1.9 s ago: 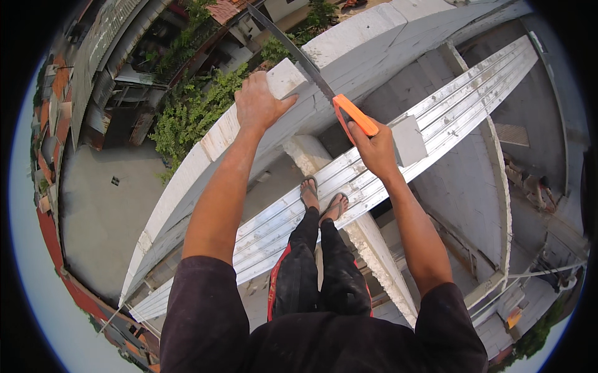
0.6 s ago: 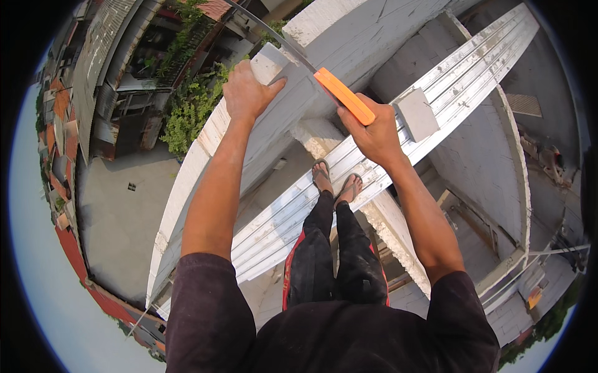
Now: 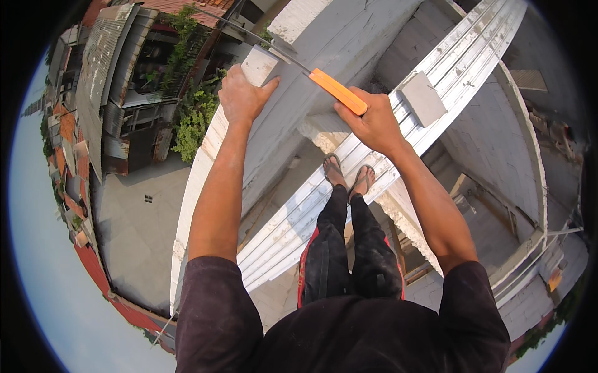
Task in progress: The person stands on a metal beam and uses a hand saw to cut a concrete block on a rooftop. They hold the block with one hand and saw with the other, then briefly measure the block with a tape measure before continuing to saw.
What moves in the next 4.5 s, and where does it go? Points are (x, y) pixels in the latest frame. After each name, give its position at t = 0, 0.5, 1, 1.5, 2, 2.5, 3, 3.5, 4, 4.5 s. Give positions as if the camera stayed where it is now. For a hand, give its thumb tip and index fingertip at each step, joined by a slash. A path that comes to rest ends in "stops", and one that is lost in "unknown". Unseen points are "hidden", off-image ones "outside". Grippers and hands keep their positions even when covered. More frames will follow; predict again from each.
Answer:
hand saw with orange handle: (301, 67) (364, 129) (451, 193) (361, 107) (283, 49) (275, 52) (288, 47) (276, 42) (283, 47) (285, 57)
left hand: (277, 80)/(242, 71) (277, 77)/(237, 57) (280, 71)/(266, 57) (272, 87)/(234, 64) (277, 86)/(238, 71) stops
right hand: (340, 107)/(347, 107) (404, 208)/(410, 205) (432, 260)/(431, 261) (398, 204)/(408, 195) (326, 96)/(340, 98) (309, 106)/(323, 105) (332, 92)/(336, 94) (320, 82)/(331, 84) (325, 82)/(334, 85) (327, 113)/(339, 111)

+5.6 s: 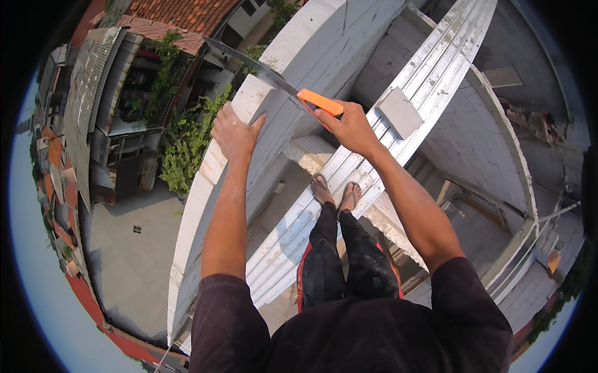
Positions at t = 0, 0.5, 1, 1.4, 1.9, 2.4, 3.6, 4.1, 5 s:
hand saw with orange handle: (282, 84) (275, 90) (272, 79) (270, 78) (284, 79) (282, 86) (407, 203) (418, 239) (421, 261)
left hand: (262, 117)/(227, 106) (259, 118)/(226, 107) (260, 119)/(225, 107) (260, 118)/(226, 106) (262, 117)/(227, 105) (261, 118)/(227, 107) (276, 101)/(246, 80) (309, 102)/(291, 88) (297, 263)/(295, 265)
right hand: (316, 118)/(321, 113) (314, 123)/(320, 120) (317, 113)/(321, 112) (314, 113)/(316, 108) (322, 113)/(322, 108) (321, 122)/(328, 123) (414, 276)/(416, 278) (413, 288)/(413, 291) (417, 291)/(417, 292)

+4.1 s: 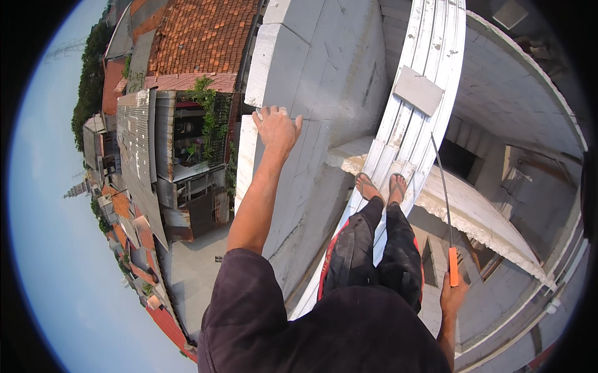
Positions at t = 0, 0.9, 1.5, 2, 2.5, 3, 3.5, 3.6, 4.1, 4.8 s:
hand saw with orange handle: (448, 219) (460, 243) (458, 227) (454, 221) (441, 216) (444, 238) (448, 236) (447, 234) (441, 235) (447, 241)
left hand: (300, 119)/(282, 113) (336, 260)/(336, 262) (345, 244)/(343, 246) (342, 255)/(344, 252) (321, 247)/(326, 243) (330, 235)/(327, 231) (338, 235)/(336, 231) (337, 235)/(335, 231) (330, 244)/(331, 240) (327, 239)/(324, 235)
right hand: (449, 274)/(450, 277) (460, 277)/(462, 278) (466, 260)/(468, 259) (470, 254)/(473, 251) (447, 246)/(454, 243) (441, 262)/(444, 259) (444, 259)/(448, 256) (444, 257)/(447, 253) (441, 257)/(445, 258) (446, 261)/(448, 262)

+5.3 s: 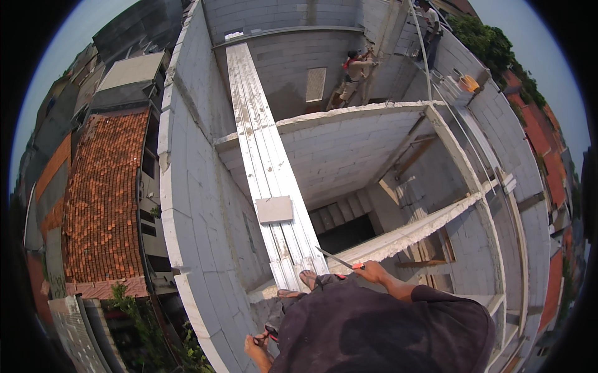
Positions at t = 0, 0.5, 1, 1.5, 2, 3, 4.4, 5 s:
hand saw with orange handle: (342, 262) (316, 245) (308, 257) (290, 250) (283, 244) (305, 244) (312, 256) (299, 260)
yellow and black tape measure: (267, 334) (273, 333) (268, 341) (264, 348) (305, 289) (306, 275) (296, 281) (301, 289)
left hand: (247, 336)/(255, 340) (247, 337)/(256, 339) (263, 332)/(274, 333) (246, 344)/(262, 339) (287, 261)/(303, 276) (287, 265)/(264, 262) (302, 281)/(296, 280) (310, 285)/(305, 289)
right hand: (354, 272)/(361, 271) (336, 258)/(343, 255) (330, 268)/(332, 264) (315, 265)/(318, 261) (299, 279)/(302, 270) (304, 265)/(311, 265) (306, 274)/(310, 270) (306, 284)/(307, 278)

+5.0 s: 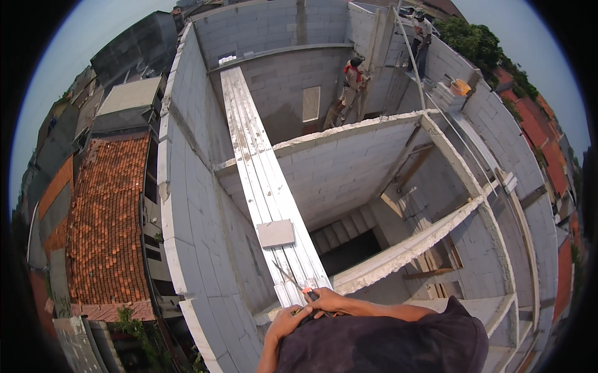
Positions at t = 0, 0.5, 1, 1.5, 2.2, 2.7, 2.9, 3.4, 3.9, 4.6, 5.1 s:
hand saw with orange handle: (297, 284) (290, 271) (294, 286) (305, 245) (347, 275) (388, 300) (381, 303) (373, 296) (378, 294) (377, 292) (366, 275)
yellow and black tape measure: (301, 312) (293, 310) (295, 317) (270, 319) (147, 318) (144, 298) (140, 294) (139, 299) (138, 299) (137, 298) (231, 354)
left hand: (308, 308)/(304, 312) (300, 308)/(301, 302) (287, 301)/(293, 304) (278, 319)/(277, 321) (157, 316)/(153, 315) (157, 296)/(153, 294) (154, 295)/(150, 293) (154, 298)/(149, 296) (153, 298)/(148, 295) (152, 297)/(147, 295) (246, 339)/(231, 343)
right hand: (305, 307)/(307, 301) (303, 305)/(305, 299) (300, 306)/(302, 304) (318, 276)/(321, 272) (349, 288)/(350, 284) (385, 308)/(389, 308) (380, 311)/(384, 310) (371, 306)/(373, 304) (377, 306)/(380, 303) stops

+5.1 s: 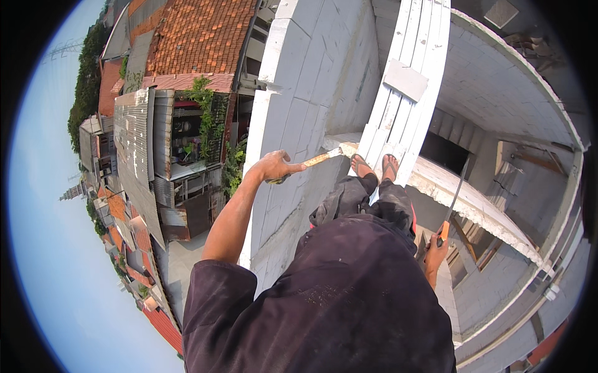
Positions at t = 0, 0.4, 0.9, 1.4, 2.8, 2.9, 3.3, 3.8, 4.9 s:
hand saw with orange handle: (452, 205) (398, 108) (252, 96) (265, 86) (277, 87) (277, 85) (278, 82) (265, 141) (254, 191)
yellow and black tape measure: (277, 175) (305, 227) (327, 267) (360, 285) (352, 277) (353, 277) (359, 263) (364, 261) (353, 278)
left hand: (305, 170)/(285, 161) (311, 202)/(309, 213) (322, 246)/(328, 256) (360, 273)/(363, 267) (351, 263)/(356, 259) (352, 265)/(356, 259) (352, 248)/(355, 245) (353, 250)/(361, 249) (338, 269)/(347, 264)
right hand: (433, 236)/(435, 235) (422, 189)/(430, 186) (286, 109)/(295, 104) (296, 100)/(303, 98) (307, 89)/(317, 94) (308, 90)/(318, 95) (314, 87)/(324, 91) (307, 145)/(320, 148) (287, 196)/(298, 192)

